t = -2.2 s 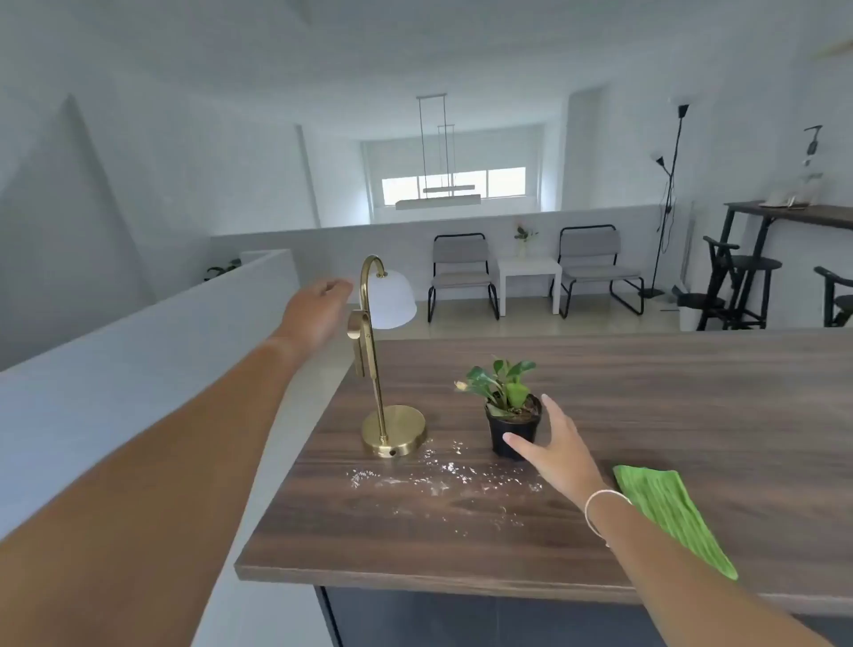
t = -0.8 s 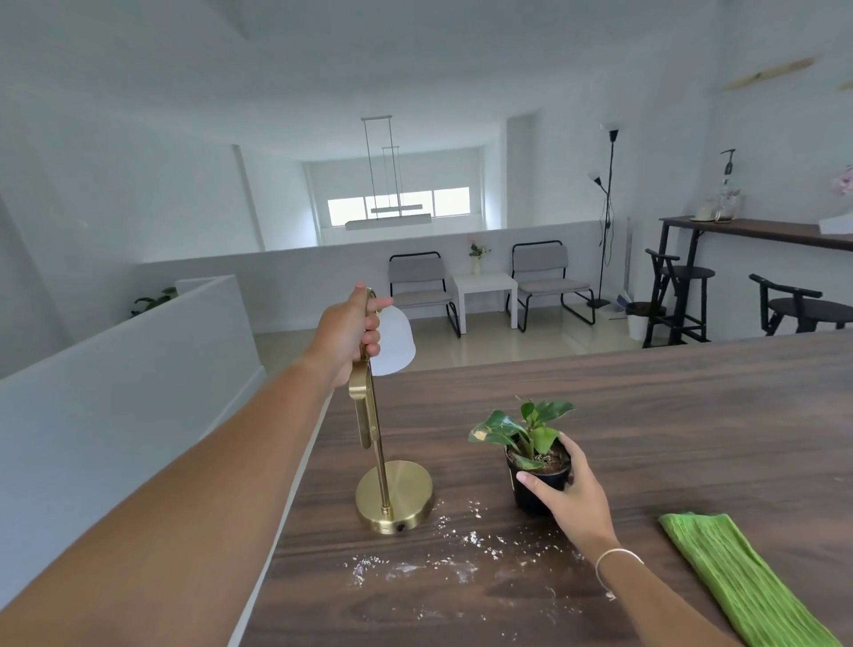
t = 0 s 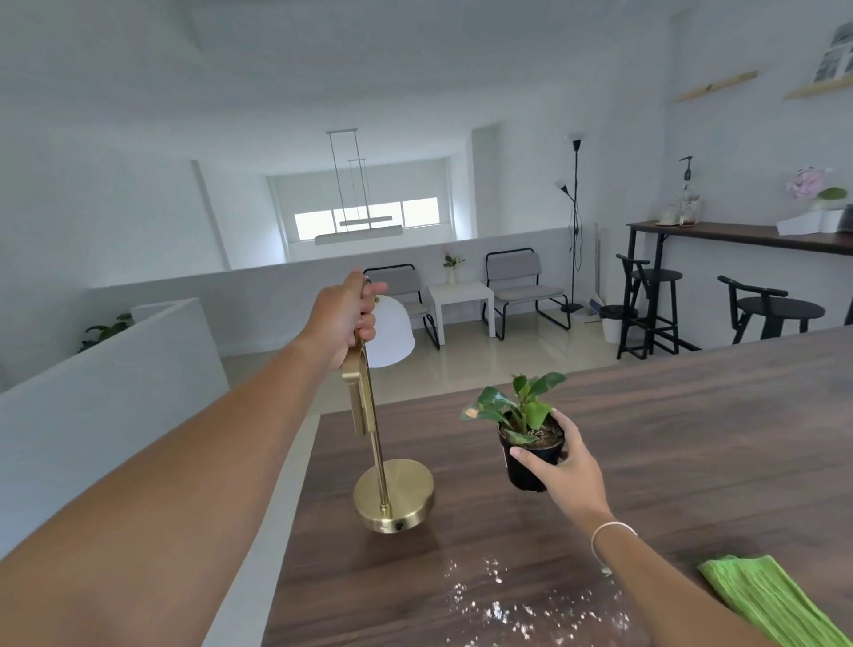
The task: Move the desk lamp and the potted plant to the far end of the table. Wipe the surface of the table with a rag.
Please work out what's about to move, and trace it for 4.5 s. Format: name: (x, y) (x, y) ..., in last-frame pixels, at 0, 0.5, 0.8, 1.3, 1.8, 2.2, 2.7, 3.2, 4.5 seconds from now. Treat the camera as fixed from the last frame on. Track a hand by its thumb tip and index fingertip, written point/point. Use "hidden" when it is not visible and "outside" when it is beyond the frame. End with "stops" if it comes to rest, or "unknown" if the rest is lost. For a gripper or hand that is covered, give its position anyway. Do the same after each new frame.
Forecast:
brass desk lamp with white shade: (372, 418) (396, 364) (395, 359) (395, 365) stops
small plant in black pot: (530, 439) (491, 393) (486, 390) (482, 394) stops
green rag: (781, 608) (781, 608) (781, 608) (781, 608) (781, 608) (781, 608) (781, 608) (778, 622) outside
left hand: (359, 270)/(387, 289) (380, 261)/(400, 276) (382, 262)/(401, 277) (382, 271)/(402, 283) (361, 269)/(369, 278) (365, 335)/(376, 340) (396, 519)/(405, 512) outside outside
right hand: (514, 453)/(548, 409) (479, 404)/(501, 374) (474, 403)/(496, 373) (470, 404)/(494, 372) (488, 396)/(521, 360) (520, 478)/(555, 421) (653, 599)/(655, 521) (730, 644)/(743, 588) outside

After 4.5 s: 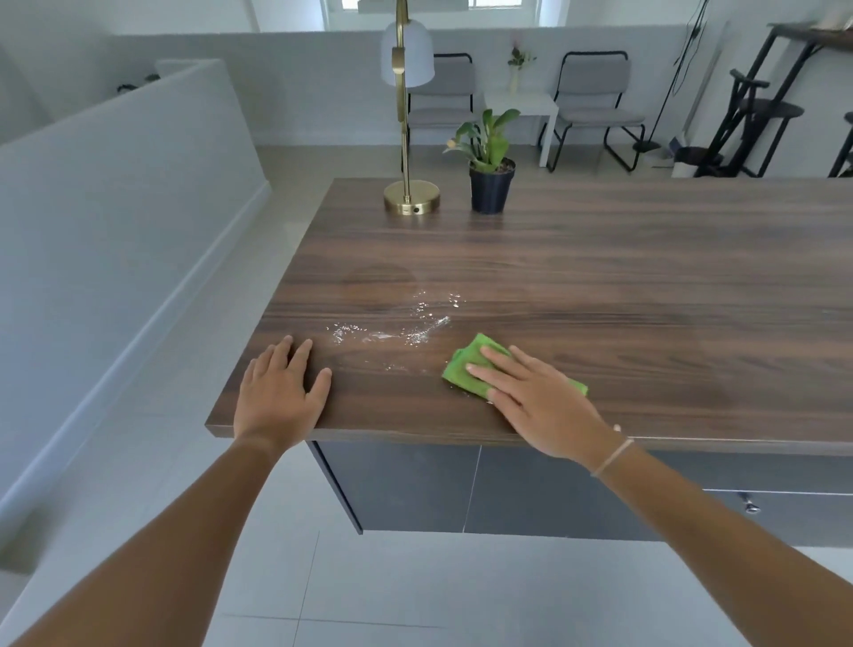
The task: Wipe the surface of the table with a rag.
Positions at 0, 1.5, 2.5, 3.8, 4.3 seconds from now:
green rag: (507, 374) (433, 254) (336, 266) (477, 331) (601, 344)
left hand: (324, 369)/(305, 338) (297, 351)/(288, 322) (296, 350)/(284, 318) (313, 348)/(307, 324) (372, 347)/(364, 320)
right hand: (491, 388)/(468, 363) (417, 255)/(404, 245) (318, 270)/(304, 262) (454, 329)/(447, 312) (574, 335)/(571, 316)

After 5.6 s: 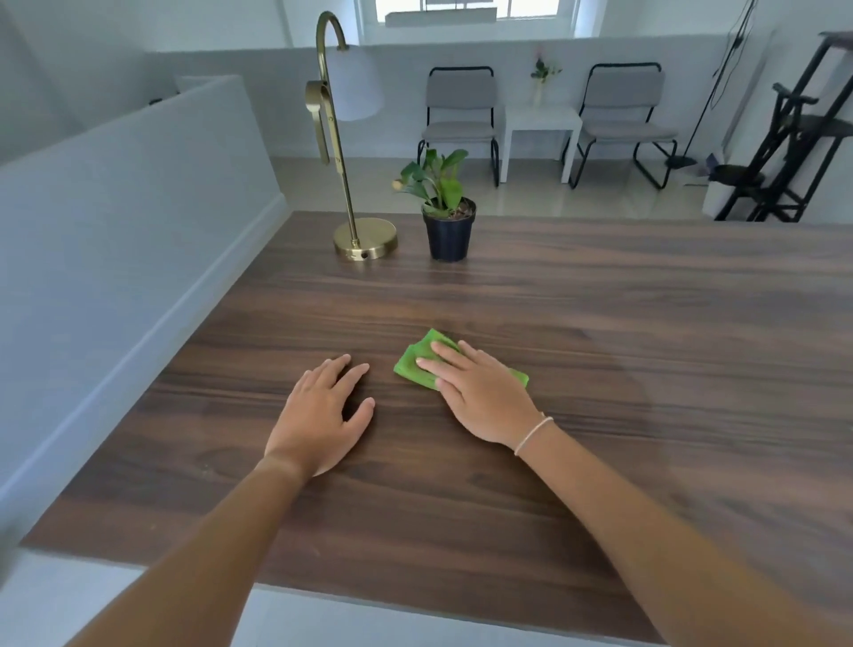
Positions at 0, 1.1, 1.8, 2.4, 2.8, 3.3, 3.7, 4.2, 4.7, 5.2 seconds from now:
green rag: (456, 370) (609, 477) (708, 465) (515, 394) (463, 358) (401, 369) (469, 418) (334, 463) (303, 460) (161, 462)
left hand: (373, 398)/(365, 359) (368, 400)/(363, 363) (446, 485)/(458, 434) (369, 418)/(376, 389) (274, 415)/(281, 380) (258, 405)/(278, 380) (206, 427)/(234, 402) (231, 442)/(258, 409) (332, 485)/(320, 414) (191, 478)/(178, 415)
right hand: (441, 376)/(419, 354) (593, 495)/(564, 447) (671, 453)/(662, 415) (495, 398)/(476, 372) (444, 360)/(429, 337) (383, 372)/(371, 348) (444, 412)/(438, 381) (378, 433)/(383, 396) (400, 448)/(402, 411) (401, 449)/(402, 412)

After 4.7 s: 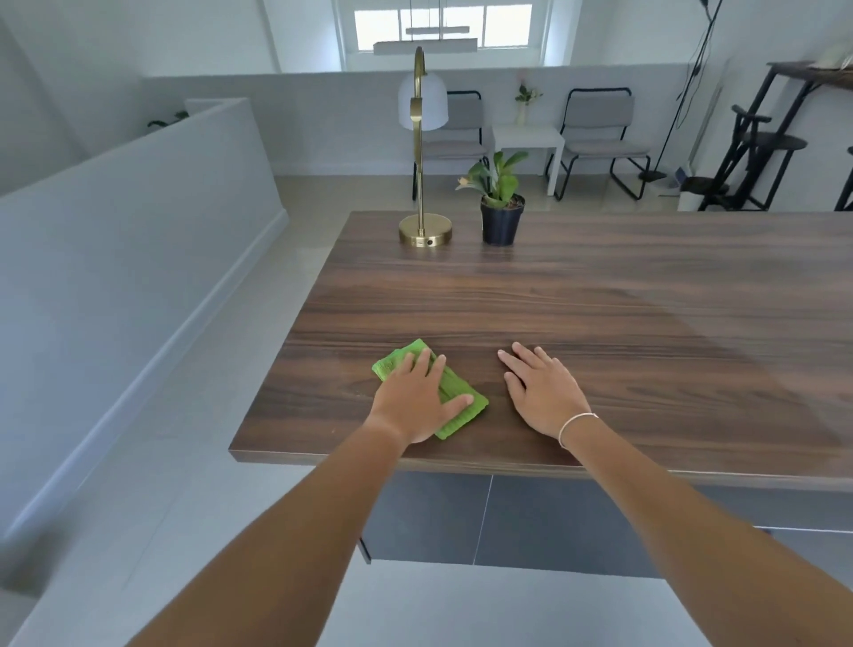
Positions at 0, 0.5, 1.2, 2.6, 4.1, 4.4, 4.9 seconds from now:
green rag: (429, 388) (317, 394) (293, 408) (313, 421) (354, 356) (375, 375) (356, 374)
left hand: (468, 396)/(440, 352) (354, 398)/(326, 358) (322, 439)/(322, 393) (360, 442)/(333, 382) (387, 361)/(363, 326) (369, 368)/(351, 333) (305, 387)/(291, 359)
right hand: (509, 372)/(501, 349) (509, 373)/(500, 350) (510, 374)/(501, 351) (509, 374)/(501, 351) (509, 374)/(500, 349) (501, 366)/(494, 346) (347, 371)/(340, 349)

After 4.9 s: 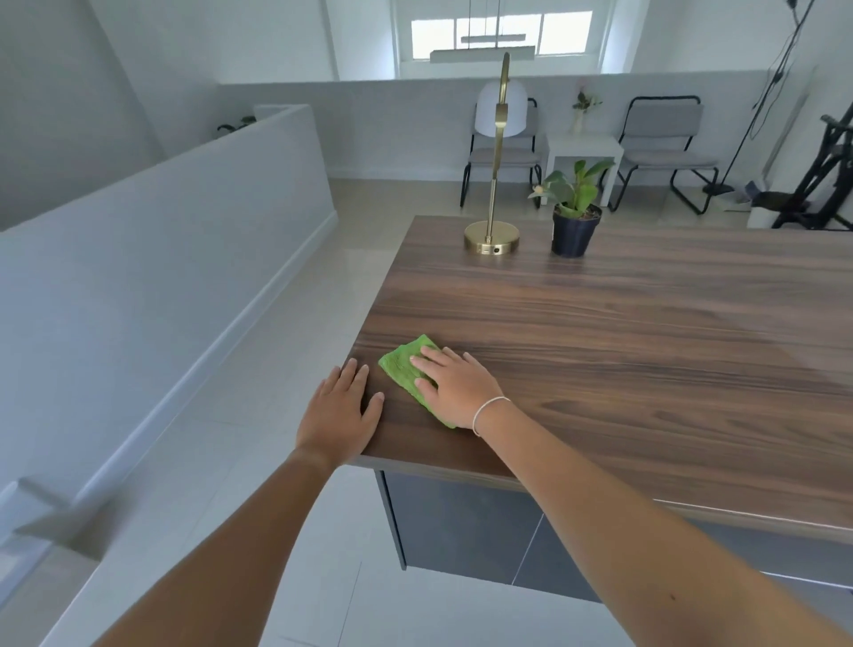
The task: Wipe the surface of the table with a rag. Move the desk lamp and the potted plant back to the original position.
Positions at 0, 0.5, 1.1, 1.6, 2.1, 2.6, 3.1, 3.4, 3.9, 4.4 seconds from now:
brass desk lamp with white shade: (496, 160) (496, 160) (496, 160) (496, 160) (496, 160) (496, 160) (498, 159) (494, 165) (486, 176) (487, 213)
small plant in black pot: (576, 215) (576, 215) (576, 215) (576, 215) (576, 215) (576, 215) (574, 214) (576, 211) (577, 228) (581, 279)
green rag: (424, 380) (502, 372) (678, 400) (686, 404) stops
left hand: (378, 390)/(363, 360) (404, 383)/(394, 361) (502, 374)/(484, 346) (508, 309)/(485, 284) (478, 180)/(468, 173) (505, 55)/(515, 72) (515, 53)/(523, 59) (507, 59)/(515, 63) (505, 45)/(523, 52) (504, 70)/(523, 75)
right hand: (420, 377)/(411, 354) (495, 364)/(492, 344) (682, 383)/(677, 365) (649, 286)/(650, 266) (585, 228)/(613, 207) (575, 217)/(614, 192) (565, 223)/(591, 202) (564, 221)/(590, 202) (567, 240)/(596, 215) (571, 298)/(596, 267)

